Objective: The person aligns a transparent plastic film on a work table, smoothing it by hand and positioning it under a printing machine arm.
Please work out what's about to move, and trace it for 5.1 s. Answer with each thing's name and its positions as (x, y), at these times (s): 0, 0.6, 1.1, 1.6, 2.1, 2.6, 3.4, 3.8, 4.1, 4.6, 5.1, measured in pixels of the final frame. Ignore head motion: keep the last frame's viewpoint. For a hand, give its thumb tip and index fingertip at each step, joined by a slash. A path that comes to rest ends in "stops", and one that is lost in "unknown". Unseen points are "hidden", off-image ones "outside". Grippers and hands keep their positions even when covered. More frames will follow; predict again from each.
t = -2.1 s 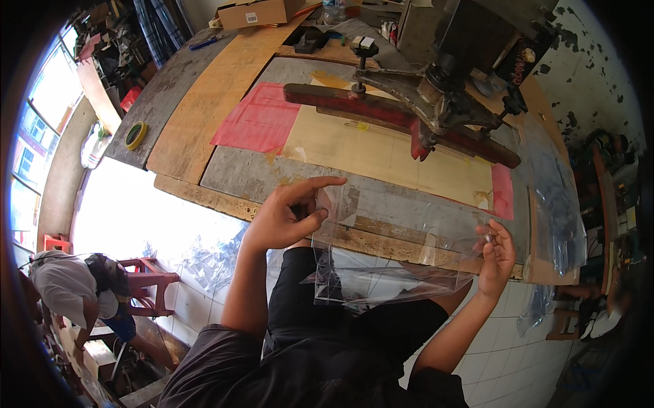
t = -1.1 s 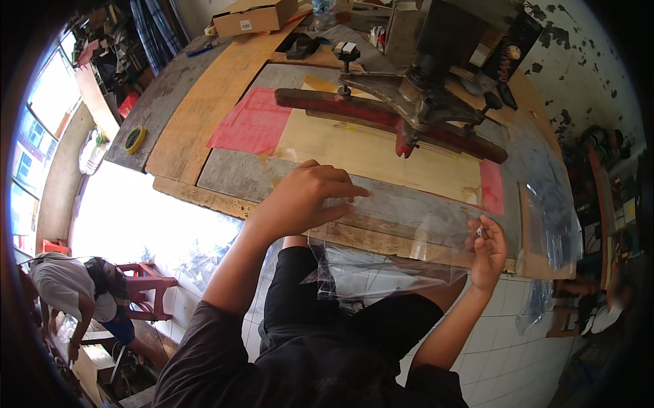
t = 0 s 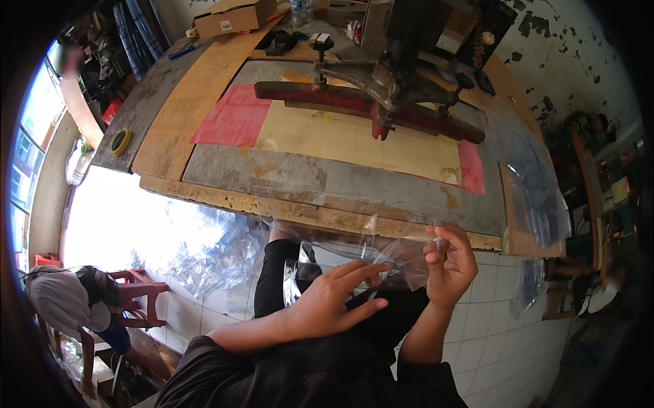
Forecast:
transparent plastic film: (353, 243) (344, 251) (336, 246) (330, 258) (324, 274) (323, 273) (324, 274) (326, 273) (347, 268) (356, 251) (364, 245)
left hand: (380, 302)/(387, 269) (358, 263)/(383, 275) (380, 295)/(390, 274) (383, 283)/(384, 267) (375, 284)/(384, 273) (375, 277)/(379, 266) (379, 265)/(380, 255) (376, 266)/(380, 253) (358, 251)/(356, 243) (329, 243)/(344, 232) (305, 193)/(306, 186)
right hand: (423, 252)/(437, 228) (410, 284)/(430, 246) (407, 276)/(416, 238) (373, 301)/(403, 243) (366, 295)/(388, 252) (375, 279)/(389, 252) (394, 261)/(400, 249) (398, 258)/(402, 248) (428, 253)/(431, 248) (432, 232)/(433, 228) (453, 205)/(451, 205)

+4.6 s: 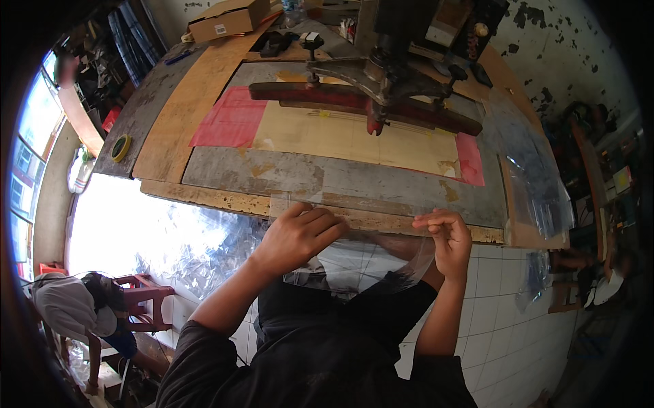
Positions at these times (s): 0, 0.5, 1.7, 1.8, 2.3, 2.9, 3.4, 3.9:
transparent plastic film: (356, 247) (362, 240) (366, 227) stops
left hand: (328, 240)/(342, 228) (302, 191)/(303, 184) (299, 176)/(307, 163) (298, 177)/(307, 162) (301, 180)/(305, 163) (301, 180)/(306, 166) (301, 182)/(305, 165) (304, 185)/(306, 163)
right hand: (431, 225)/(432, 222) (451, 197)/(450, 197) (451, 188)/(448, 189) stops

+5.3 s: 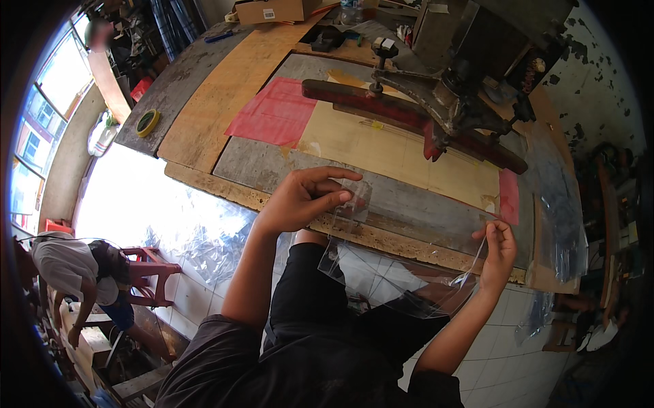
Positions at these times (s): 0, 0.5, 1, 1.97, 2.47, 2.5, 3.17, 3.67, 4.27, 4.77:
left hand: (347, 196)/(355, 177) (345, 193)/(351, 174) (345, 189)/(349, 173) (340, 184)/(344, 170) unknown
right hand: (492, 224)/(487, 226) (491, 229)/(488, 225) (451, 242)/(458, 219) (476, 260)/(485, 241) (474, 260)/(486, 248) (472, 260)/(484, 248) (484, 230)/(483, 235) (483, 229)/(483, 234) (483, 235)/(483, 237) (495, 239)/(492, 238)

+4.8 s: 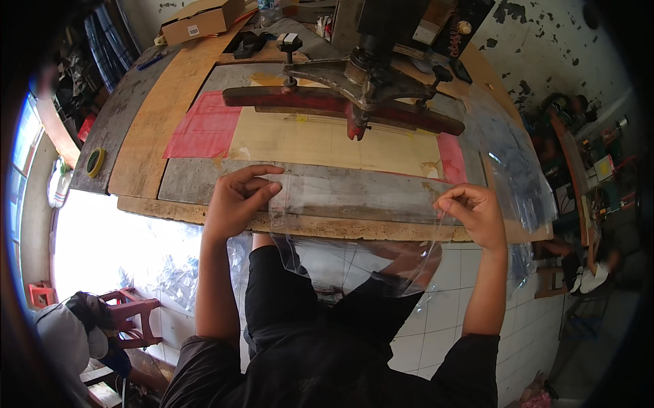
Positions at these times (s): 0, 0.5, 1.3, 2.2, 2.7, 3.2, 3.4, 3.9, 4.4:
transparent plastic film: (356, 235) (355, 235) (356, 234) (356, 251) (356, 247) (354, 243) (352, 242) (351, 234) (350, 233)
left hand: (275, 188)/(277, 173) (275, 188)/(277, 173) (275, 188)/(277, 174) (278, 191)/(280, 176) (273, 208)/(273, 197) (266, 216)/(267, 216) (265, 229)/(264, 231) (267, 226)/(263, 228) (275, 165)/(273, 166)
right hand: (442, 203)/(439, 202) (443, 204)/(440, 201) (443, 206)/(445, 193) (437, 207)/(434, 202) (436, 221)/(438, 216) (431, 230)/(430, 229) (428, 244)/(427, 242) (430, 239)/(436, 234) (425, 172)/(422, 174)

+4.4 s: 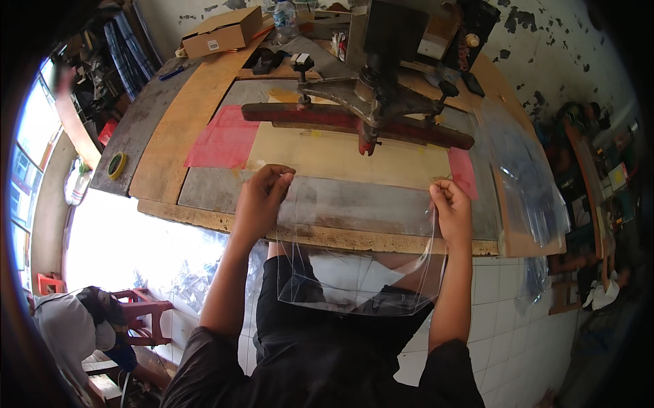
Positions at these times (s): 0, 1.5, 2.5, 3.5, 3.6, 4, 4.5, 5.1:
transparent plastic film: (360, 245) (362, 239) (363, 215) (363, 212) stops
left hand: (290, 177)/(289, 178) (295, 166)/(289, 157) (295, 159)/(300, 151) (294, 153)/(301, 142) (295, 154)/(302, 143) stops
right hand: (434, 186)/(432, 188) (429, 176)/(429, 178) (431, 174)/(423, 164) (434, 174)/(425, 159) (435, 173)/(425, 159) (435, 172)/(425, 157) stops

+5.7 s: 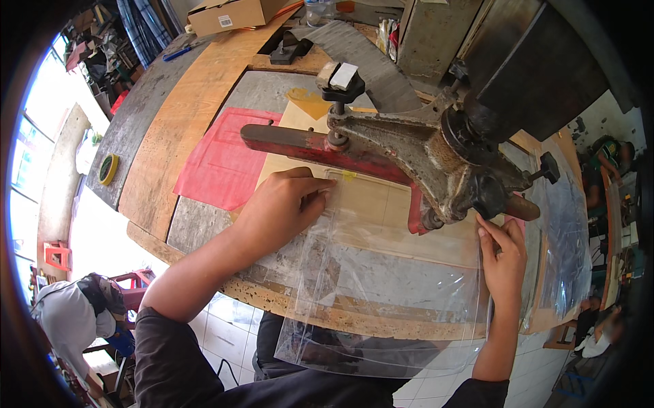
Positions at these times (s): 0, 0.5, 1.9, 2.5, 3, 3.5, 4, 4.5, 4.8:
transparent plastic film: (389, 280) (390, 278) (402, 270) (394, 271) (397, 272) stops
left hand: (320, 197)/(331, 183) (323, 196)/(332, 182) (325, 194)/(330, 178) (309, 273)/(323, 246) (307, 271)/(321, 246) (305, 271)/(319, 247) stops
right hand: (484, 232)/(484, 217) (484, 229)/(483, 215) (481, 229)/(481, 218) (466, 282)/(481, 258) stops

